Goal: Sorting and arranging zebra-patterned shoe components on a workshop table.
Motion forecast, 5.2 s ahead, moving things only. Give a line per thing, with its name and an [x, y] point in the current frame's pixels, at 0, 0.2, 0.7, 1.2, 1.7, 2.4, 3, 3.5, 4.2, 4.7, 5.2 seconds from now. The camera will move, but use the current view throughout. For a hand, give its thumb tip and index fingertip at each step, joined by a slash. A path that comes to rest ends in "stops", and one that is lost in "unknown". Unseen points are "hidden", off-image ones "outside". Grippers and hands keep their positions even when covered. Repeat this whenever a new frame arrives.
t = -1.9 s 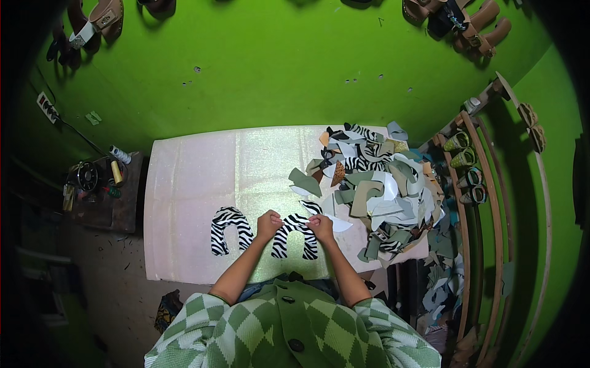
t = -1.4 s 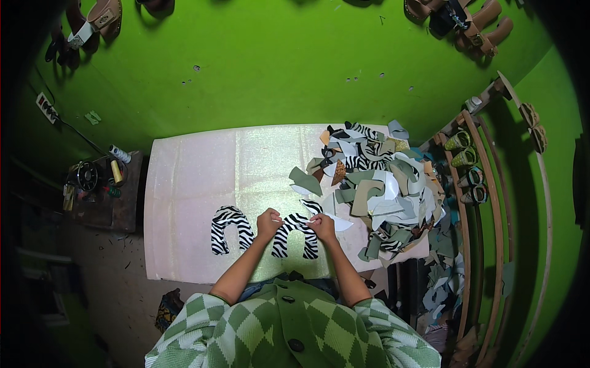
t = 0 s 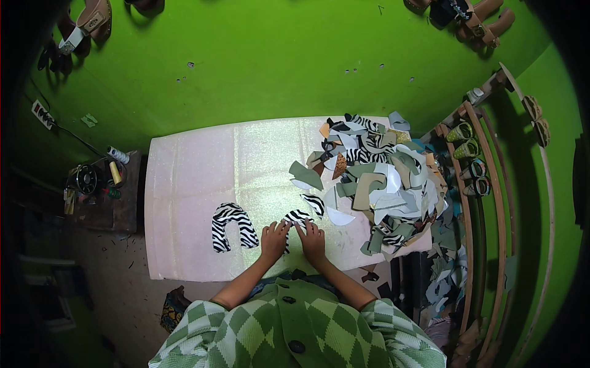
U-shaped zebra-print shoe upper: [297, 222] [297, 222] [297, 222] [297, 222] [298, 221] [263, 214] [231, 215] [230, 215] [237, 215] [228, 215] [228, 215]
small curved zebra-print toe piece: [297, 214] [297, 214] [297, 214] [297, 214] [298, 213] [262, 206] [230, 207] [229, 207] [233, 208] [226, 208] [226, 208]
left hand: [284, 235]/[289, 222] [283, 235]/[290, 221] [283, 235]/[289, 221] [281, 233]/[284, 221] [284, 223]/[278, 216] [247, 215]/[248, 212] [221, 218]/[218, 217] [220, 225]/[216, 215] [232, 231]/[230, 220] [301, 195]/[304, 189] [349, 170]/[348, 164]
right hand: [305, 234]/[298, 221] [305, 232]/[298, 220] [316, 233]/[308, 221] [323, 233]/[317, 221] [316, 228]/[319, 217] [281, 216]/[282, 216] [249, 212]/[252, 211] [249, 223]/[242, 210] [267, 219]/[260, 210] [370, 167]/[372, 158] [370, 170]/[383, 159]

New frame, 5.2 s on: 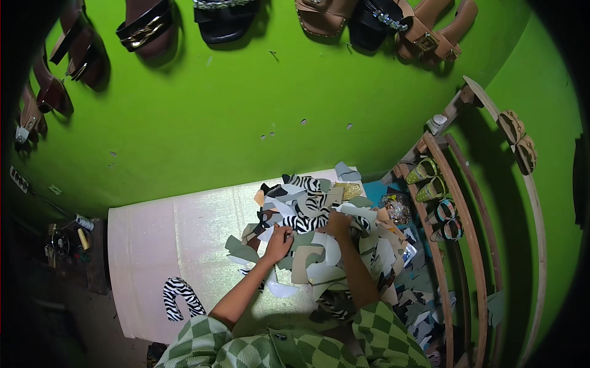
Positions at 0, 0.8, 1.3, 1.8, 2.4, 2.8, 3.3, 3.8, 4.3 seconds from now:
bunch of zebra-print shoe uppers: [308, 217] [299, 180] [263, 209] [234, 256] [231, 243] [224, 243] stops
U-shaped zebra-print shoe upper: hidden hidden hidden hidden [230, 213] [224, 214] [219, 226] [238, 286] [242, 287]
left hand: [292, 237]/[291, 230] [279, 189]/[277, 188] [237, 207]/[233, 198] [217, 250]/[214, 247] [212, 230]/[208, 227] [203, 232]/[202, 228] [204, 249]/[201, 245] [224, 303]/[219, 290] [229, 304]/[221, 292]
right hand: [319, 232]/[334, 216] [321, 193]/[320, 187] [287, 205]/[288, 192] [250, 243]/[250, 235] [253, 227]/[253, 219] [249, 222]/[247, 216] [249, 223]/[245, 219] [259, 292]/[257, 287] [260, 278]/[264, 276]

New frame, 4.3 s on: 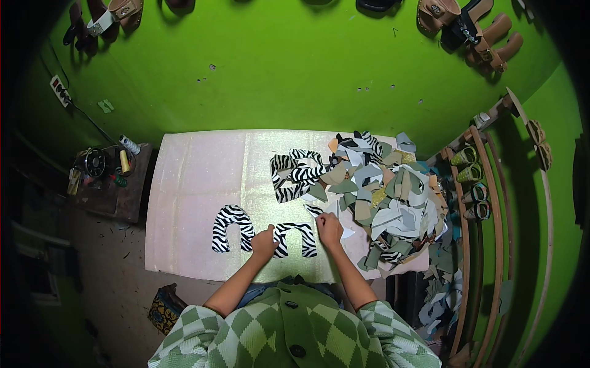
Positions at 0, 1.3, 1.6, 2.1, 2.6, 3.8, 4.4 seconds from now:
small curved zebra-print toe piece: [314, 212] [296, 212] [290, 213] [295, 218] stops
left hand: [278, 243]/[272, 230] [282, 214]/[281, 211] [280, 215]/[278, 211] [285, 221]/[280, 219] [284, 222]/[278, 219] [283, 225]/[281, 219] [289, 242]/[288, 226]
right hand: [317, 219]/[320, 218] [307, 223]/[307, 213] [324, 210]/[330, 200] [305, 220]/[307, 217] [306, 223]/[311, 222] [307, 224]/[310, 220] [305, 236]/[295, 223]

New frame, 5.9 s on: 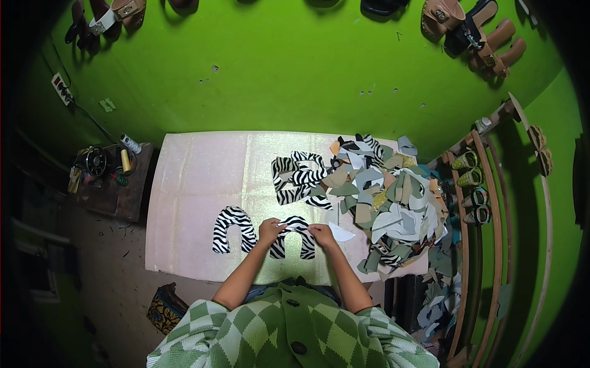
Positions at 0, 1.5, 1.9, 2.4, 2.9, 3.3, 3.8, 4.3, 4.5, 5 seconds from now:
small curved zebra-print toe piece: [295, 221] [232, 211] stops
small curved zebra-print toe piece: [319, 202] [319, 202] [319, 202] [319, 202] [319, 202] [318, 203] [304, 214] stops
U-shaped zebra-print shoe upper: [294, 228] [236, 218] stops
U-shaped zebra-print shoe upper: hidden hidden [308, 175] [308, 162] [301, 219] [305, 223] stops
left hand: [285, 226]/[278, 225] [226, 235]/[225, 221] [250, 212]/[246, 201] [268, 211]/[266, 200] [280, 231]/[278, 220] [284, 236]/[283, 225] [289, 227]/[287, 213] [294, 219]/[290, 217] stops
right hand: [306, 227]/[307, 229] [253, 230]/[246, 216] [303, 197]/[308, 188] [319, 180]/[317, 172] [319, 227]/[316, 225] [324, 219]/[328, 211] [315, 218]/[316, 214] stops

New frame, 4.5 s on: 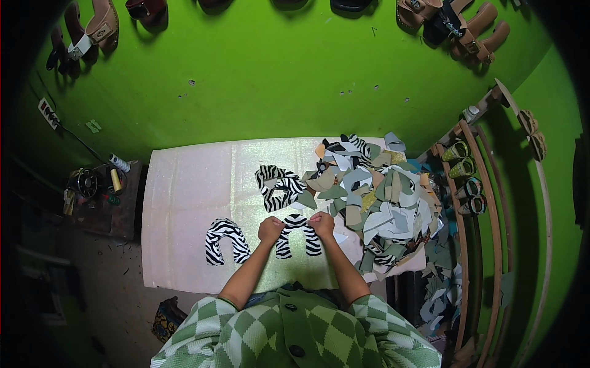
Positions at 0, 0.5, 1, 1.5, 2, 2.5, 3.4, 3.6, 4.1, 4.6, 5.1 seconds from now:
small curved zebra-print toe piece: [296, 220] [295, 220] [297, 219] [297, 219] [297, 219] [297, 219] [297, 219] [297, 219] [294, 221] [264, 221] [227, 222]
U-shaped zebra-print shoe upper: [298, 227] [298, 227] [298, 227] [298, 227] [298, 227] [298, 227] [298, 227] [296, 225] [293, 229] [265, 229] [228, 230]
left hand: [285, 225]/[280, 225] [283, 225]/[280, 225] [285, 224]/[282, 224] [285, 223]/[281, 224] [290, 240]/[290, 226] [288, 240]/[289, 226] [284, 238]/[280, 223] [280, 240]/[274, 226] [281, 234]/[273, 229] [253, 229]/[251, 226] [218, 229]/[216, 225]
right hand: [307, 222]/[312, 219] [305, 225]/[312, 220] [308, 221]/[312, 220] [308, 221]/[313, 221] [302, 236]/[297, 223] [313, 234]/[306, 224] [315, 234]/[312, 224] [309, 235]/[314, 221] [307, 231]/[309, 227] [281, 226]/[281, 224] [247, 227]/[247, 226]

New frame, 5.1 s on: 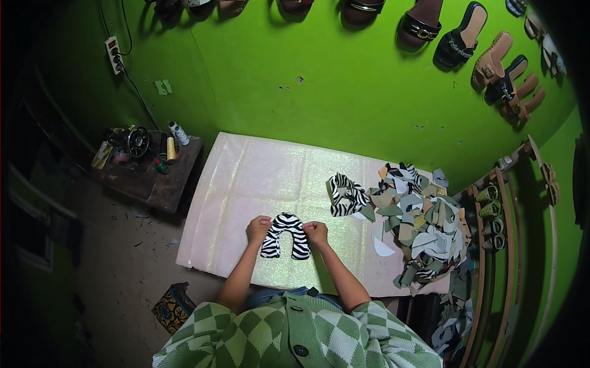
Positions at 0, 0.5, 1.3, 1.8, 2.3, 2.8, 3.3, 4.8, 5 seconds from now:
bunch of zebra-print shoe uppers: [348, 195] [348, 195] [348, 195] [335, 192] [340, 197] stops
U-shaped zebra-print shoe upper: hidden hidden [348, 206] [343, 207] [338, 211] [344, 227] [337, 228] [339, 239] [341, 240]
small grey-backed zebra-print toe piece: hidden hidden hidden hidden [356, 201] [360, 232] [352, 238] [341, 237] [343, 235]
left hand: [271, 224]/[269, 220] [276, 233]/[276, 221] [299, 216]/[297, 207] [319, 191]/[314, 187] [327, 214]/[328, 211] [332, 230]/[332, 221] [327, 239]/[314, 226] [324, 255]/[331, 239] [324, 254]/[332, 237]
right hand: [303, 227]/[303, 226] [300, 236]/[299, 223] [340, 219]/[341, 208] [347, 206]/[347, 196] [364, 204]/[363, 203] [364, 237]/[364, 235] [356, 242]/[358, 240] [348, 243]/[348, 237] [351, 239]/[352, 235]

